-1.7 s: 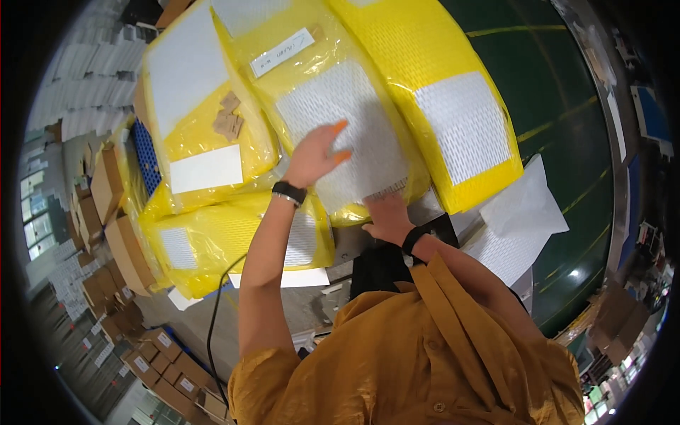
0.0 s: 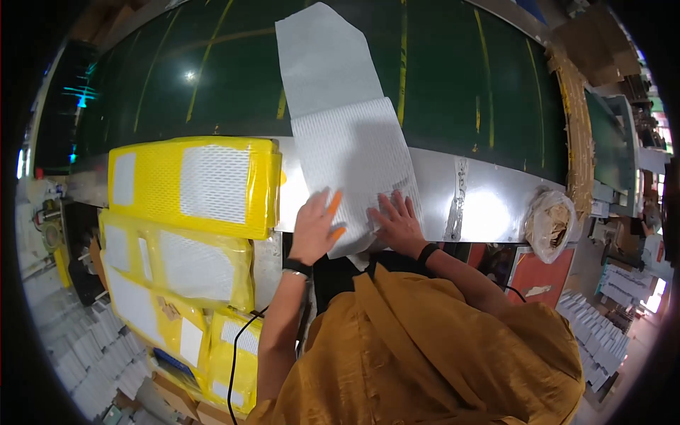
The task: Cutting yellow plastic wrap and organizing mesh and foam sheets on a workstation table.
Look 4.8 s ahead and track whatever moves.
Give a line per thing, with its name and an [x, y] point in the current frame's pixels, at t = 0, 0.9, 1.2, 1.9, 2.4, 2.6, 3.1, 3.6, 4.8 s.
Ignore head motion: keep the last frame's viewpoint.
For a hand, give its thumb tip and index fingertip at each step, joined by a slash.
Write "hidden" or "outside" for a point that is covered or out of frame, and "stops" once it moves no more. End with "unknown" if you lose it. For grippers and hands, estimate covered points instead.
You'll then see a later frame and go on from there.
stack of white mesh sheets: [356, 175] [357, 158] [351, 160] [365, 166] [362, 173] [364, 174] [360, 176] [364, 171] [355, 181]
thin translucent foam sheet: [327, 62] [327, 62] [327, 62] [330, 67] [346, 168] [347, 170] [350, 179] [353, 174] [361, 173]
left hand: [342, 229]/[340, 193] [346, 228]/[343, 212] [280, 65]/[263, 64] [319, 135]/[320, 111] [319, 220]/[335, 202] [329, 224]/[350, 206] [346, 241]/[356, 219] [394, 212]/[367, 193] [329, 246]/[346, 229]
right hand: [380, 232]/[374, 212] [377, 226]/[364, 190] [376, 240]/[360, 196] [377, 229]/[362, 188] [414, 162]/[400, 169] [404, 155]/[394, 175] [405, 200]/[407, 187] [402, 221]/[409, 196] [391, 209]/[365, 203]

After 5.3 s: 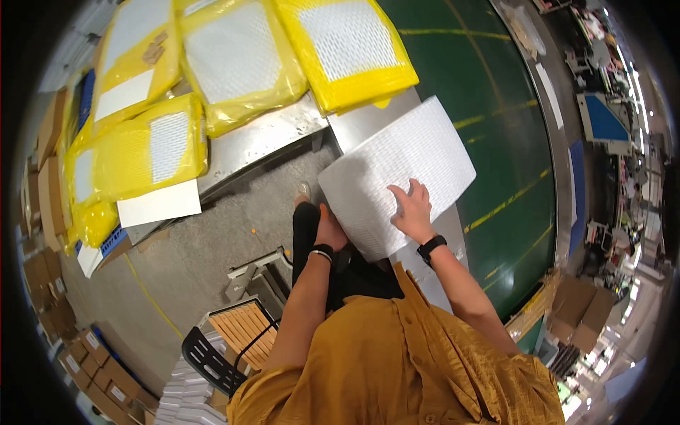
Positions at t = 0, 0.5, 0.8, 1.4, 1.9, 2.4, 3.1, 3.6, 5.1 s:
stack of white mesh sheets: [397, 178] [404, 176] [398, 175] [396, 176] [394, 175] [398, 181] [305, 170] [209, 122] [203, 118]
thin translucent foam sheet: [395, 181] [402, 178] [396, 177] [396, 176] [394, 175] [400, 181] [308, 169] [211, 121] [205, 117]
left hand: [324, 203]/[352, 200] [341, 200]/[363, 197] [325, 205]/[357, 204] [354, 215]/[360, 209] [359, 219]/[341, 200] [368, 221]/[357, 204] [261, 250]/[247, 234] [163, 170]/[157, 161] [179, 170]/[186, 170]
right hand: [399, 216]/[391, 188] [397, 229]/[394, 195] [394, 227]/[391, 194] [387, 226]/[382, 196] [436, 178]/[454, 168] [455, 173]/[445, 171] [399, 151]/[397, 135] [277, 108]/[278, 110] [281, 123]/[254, 109]

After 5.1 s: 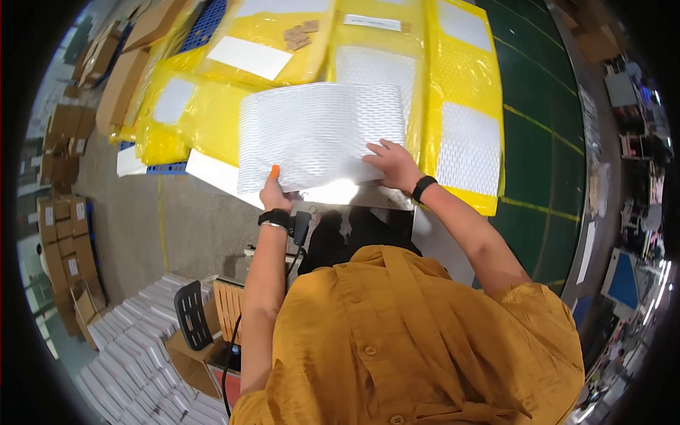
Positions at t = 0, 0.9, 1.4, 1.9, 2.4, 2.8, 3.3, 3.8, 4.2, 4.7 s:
stack of white mesh sheets: [319, 136] [336, 121] [321, 119] [327, 116] [311, 117] [311, 118] [310, 116] [306, 114] [305, 116] [299, 117]
thin translucent foam sheet: [321, 136] [338, 122] [324, 118] [331, 114] [320, 101] [314, 100] [313, 97] [306, 95] stops
left hand: [274, 166]/[279, 167] [259, 137]/[273, 143] [252, 168]/[276, 180] [336, 173]/[328, 146] [363, 151]/[363, 102] [347, 151]/[348, 104] [352, 144]/[350, 99] [341, 131]/[346, 95] [342, 114]/[349, 84] [352, 105]/[361, 83]
right hand: [380, 182]/[366, 160] [385, 176]/[381, 158] [379, 168]/[379, 145] [389, 126]/[385, 127] [387, 98]/[381, 106] [386, 93]/[381, 101] [385, 93]/[381, 101] [381, 86]/[377, 95] [392, 79]/[393, 99] [382, 123]/[388, 85]

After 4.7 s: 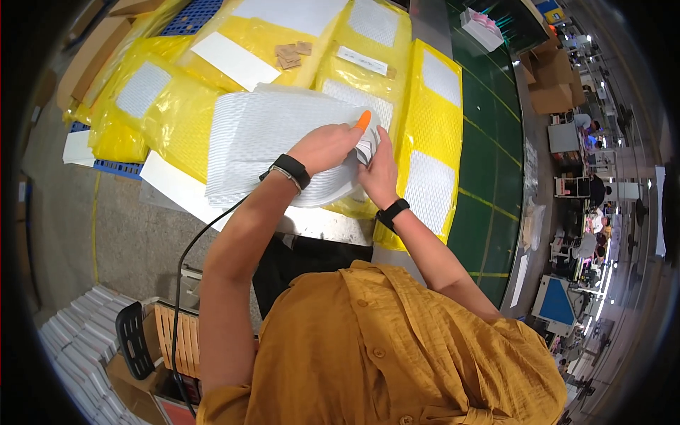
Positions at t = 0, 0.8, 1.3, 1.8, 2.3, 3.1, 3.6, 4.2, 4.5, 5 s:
stack of white mesh sheets: [287, 143] [280, 146] [285, 144] [293, 142] [286, 133] [249, 81] [163, 99] [136, 173] [182, 175] [294, 151]
thin translucent foam sheet: [297, 127] [285, 134] [292, 132] [300, 128] [295, 108] [296, 55] [184, 82] [134, 159] [174, 158] [303, 147]
left hand: [345, 144]/[359, 124] [346, 152]/[356, 130] [285, 166]/[301, 161] [288, 133]/[265, 145] [318, 129]/[307, 130] [286, 20]/[277, 10] unknown
right hand: [365, 165]/[380, 131] [372, 155]/[364, 130] [377, 167]/[368, 142] [370, 193]/[357, 171] [370, 200]/[363, 176] [335, 192]/[280, 204] [275, 182]/[245, 176] [241, 184]/[231, 180] [318, 162]/[325, 145] [350, 206]/[347, 201]

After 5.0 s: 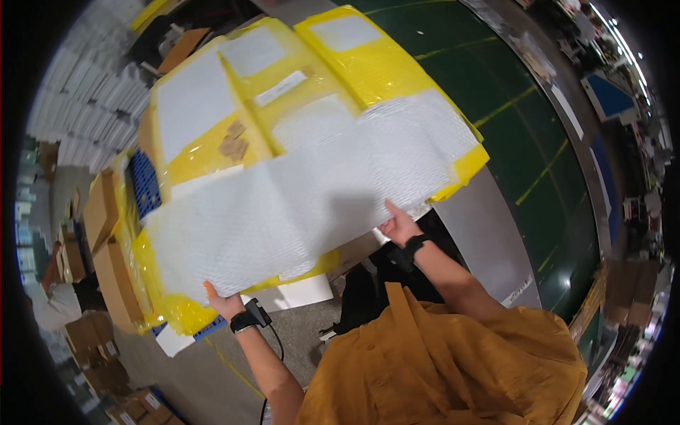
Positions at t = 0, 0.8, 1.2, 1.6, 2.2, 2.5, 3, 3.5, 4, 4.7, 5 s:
stack of white mesh sheets: [313, 197] [316, 210] [320, 205] [324, 207] [324, 214] [321, 217] stops
thin translucent foam sheet: [313, 197] [322, 201] [324, 198] [307, 204] [310, 215] [309, 215] [315, 207] [310, 221] [310, 216] [315, 215] [319, 221]
left hand: [203, 283]/[208, 271] [216, 308]/[225, 309] [404, 194]/[387, 156] [356, 172]/[362, 162] [346, 171]/[358, 162] [348, 169]/[359, 160] [350, 171]/[362, 162] [349, 184]/[359, 174] [361, 172]/[371, 163] [417, 185]/[409, 155] [296, 242]/[267, 245]
right hand: [388, 199]/[383, 196] [414, 182]/[404, 185] [416, 184]/[407, 184] [436, 180]/[411, 186] [422, 198]/[418, 211] [426, 178]/[434, 161] [372, 203]/[367, 175] [332, 227]/[321, 214] [348, 216]/[340, 200] [414, 150]/[417, 115] [426, 148]/[431, 116]

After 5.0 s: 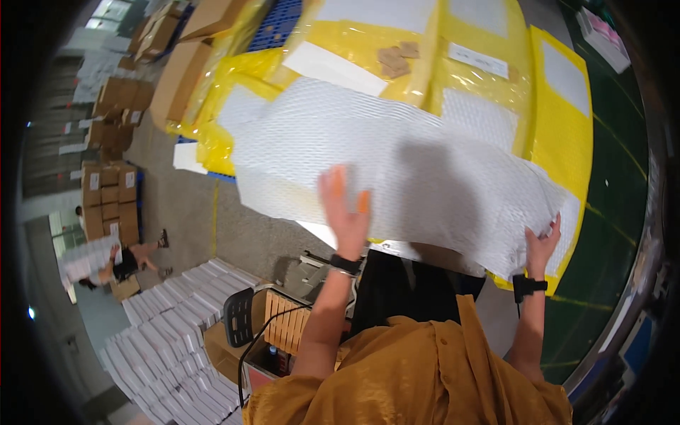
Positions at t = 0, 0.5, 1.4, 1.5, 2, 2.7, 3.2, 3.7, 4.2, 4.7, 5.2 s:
stack of white mesh sheets: [398, 181] [386, 172] [379, 160] [381, 159] [365, 136] [358, 141] [362, 141] [355, 139] [358, 147] [376, 160] [376, 175]
thin translucent foam sheet: [398, 186] [371, 169] [329, 153] [329, 152] [320, 131] [300, 138] [291, 139] [293, 142] [296, 143] [325, 134] [352, 149]
left hand: [368, 195]/[342, 174] [268, 181]/[265, 181] [275, 157]/[269, 169] [270, 153]/[268, 161] [288, 165]/[276, 155] [261, 152]/[258, 158] [276, 161]/[256, 161] [277, 164]/[262, 157] [263, 169]/[264, 168] [272, 167]/[269, 160] [262, 166]/[266, 164]
right hand: [529, 230]/[558, 214] [543, 231]/[570, 194] [321, 98]/[339, 84] [323, 95]/[341, 84] [361, 68]/[356, 66] [277, 99]/[287, 83] [277, 100]/[273, 87] [284, 96]/[282, 89] [275, 94]/[287, 84] [269, 82]/[279, 85] [345, 113]/[363, 100]

